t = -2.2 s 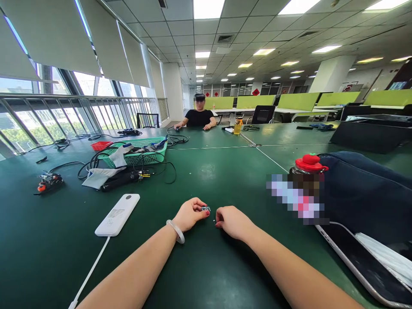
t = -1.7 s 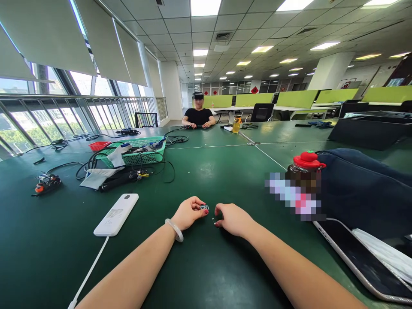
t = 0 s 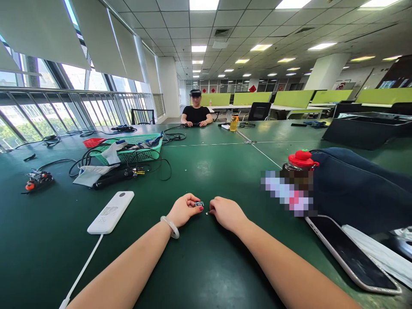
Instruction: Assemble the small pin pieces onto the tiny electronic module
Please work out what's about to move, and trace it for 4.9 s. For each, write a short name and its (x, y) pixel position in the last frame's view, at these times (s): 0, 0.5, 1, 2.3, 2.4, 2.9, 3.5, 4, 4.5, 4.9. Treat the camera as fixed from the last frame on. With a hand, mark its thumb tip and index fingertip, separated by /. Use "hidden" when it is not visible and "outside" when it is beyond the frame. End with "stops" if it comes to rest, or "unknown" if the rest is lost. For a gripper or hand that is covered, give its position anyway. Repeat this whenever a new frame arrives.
tiny blue circuit module: (199, 203) (201, 206) (201, 207) (188, 198) (171, 191) hidden hidden hidden hidden hidden
left hand: (205, 208)/(200, 203) (205, 211)/(201, 203) (206, 213)/(201, 207) (191, 202)/(193, 195) (174, 196)/(177, 189) (152, 195)/(155, 193) (164, 189)/(167, 186) (196, 197)/(200, 194) (164, 188)/(167, 184) (209, 207)/(214, 202)
right hand: (212, 211)/(213, 213) (213, 208)/(213, 210) (207, 205)/(206, 207) (201, 208)/(205, 208) (204, 204)/(207, 207) (210, 202)/(210, 206) (205, 210)/(204, 208) (204, 215)/(204, 206) (207, 214)/(204, 208) (211, 212)/(210, 213)

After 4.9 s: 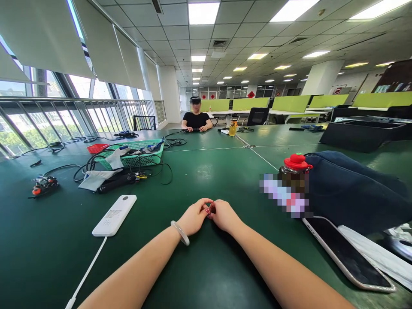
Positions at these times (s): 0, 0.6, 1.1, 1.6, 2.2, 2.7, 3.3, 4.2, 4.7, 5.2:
left hand: (209, 209)/(214, 204) (201, 201)/(205, 199) (202, 203)/(205, 200) (203, 205)/(203, 198) (207, 211)/(209, 201) (207, 210)/(208, 201) (207, 209)/(207, 200) (205, 209)/(209, 201) (205, 212)/(207, 196) (207, 213)/(209, 200)
right hand: (211, 215)/(210, 215) (208, 212)/(208, 213) (210, 203)/(204, 206) (209, 203)/(208, 204) (206, 204)/(207, 207) (205, 203)/(209, 207) (205, 202)/(209, 206) (205, 203)/(206, 206) (206, 205)/(206, 209) (205, 206)/(206, 210)

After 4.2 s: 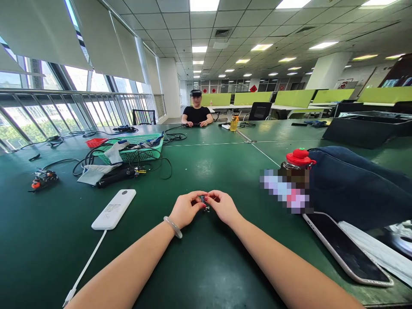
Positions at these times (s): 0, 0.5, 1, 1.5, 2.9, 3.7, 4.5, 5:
left hand: (204, 204)/(208, 196) (205, 206)/(207, 191) (206, 208)/(209, 195) (197, 205)/(202, 204) (204, 204)/(207, 200) (207, 209)/(207, 203) (201, 206)/(202, 200) (206, 209)/(206, 203)
right hand: (205, 198)/(206, 201) (205, 200)/(206, 203) (204, 201)/(205, 205) (209, 206)/(207, 206) (211, 199)/(211, 203) (206, 202)/(205, 205) (206, 207)/(208, 209) (206, 200)/(205, 203)

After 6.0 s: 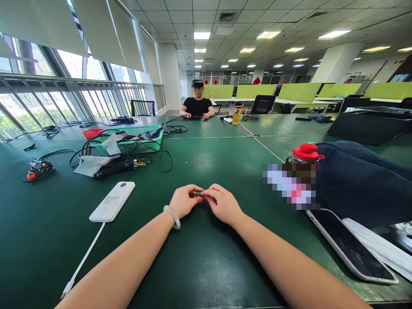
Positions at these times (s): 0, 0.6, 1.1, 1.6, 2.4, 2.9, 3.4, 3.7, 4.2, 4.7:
right hand: (207, 196)/(201, 195) (210, 194)/(203, 194) (206, 200)/(205, 202) (207, 195)/(208, 199) (214, 191)/(208, 187) (209, 207)/(208, 203) (215, 201)/(215, 200) (213, 200)/(214, 201) (214, 199)/(213, 203) (217, 192)/(216, 196)

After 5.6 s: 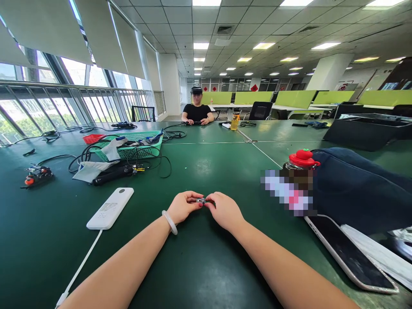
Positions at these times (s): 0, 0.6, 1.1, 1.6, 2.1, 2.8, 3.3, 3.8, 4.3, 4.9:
left hand: (205, 206)/(203, 198) (204, 206)/(205, 202) (148, 192)/(154, 189) (152, 192)/(156, 190) (173, 188)/(177, 185) (205, 200)/(210, 194) (199, 195)/(202, 196) (208, 207)/(210, 198) stops
right hand: (206, 203)/(206, 203) (199, 210)/(202, 208) (209, 200)/(209, 204) (210, 201)/(209, 204) (206, 210)/(204, 208) (208, 211)/(206, 210) (208, 204)/(206, 206) (206, 201)/(206, 206) stops

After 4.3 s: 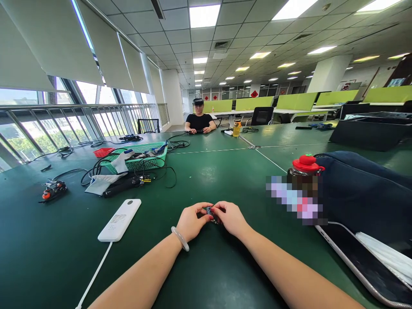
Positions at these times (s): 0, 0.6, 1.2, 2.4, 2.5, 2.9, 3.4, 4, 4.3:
left hand: (212, 217)/(213, 206) (212, 217)/(213, 207) (211, 219)/(212, 203) (206, 217)/(210, 205) (205, 216)/(211, 210) (216, 222)/(221, 217) (205, 213)/(210, 212) (207, 214)/(209, 209) (212, 220)/(212, 213)
right hand: (213, 208)/(212, 214) (213, 209)/(213, 214) (211, 211)/(211, 216) (214, 219)/(215, 218) (215, 221)/(215, 219) (217, 219)/(216, 221) (218, 220)/(217, 221) (218, 212)/(216, 215) (214, 212)/(211, 217)

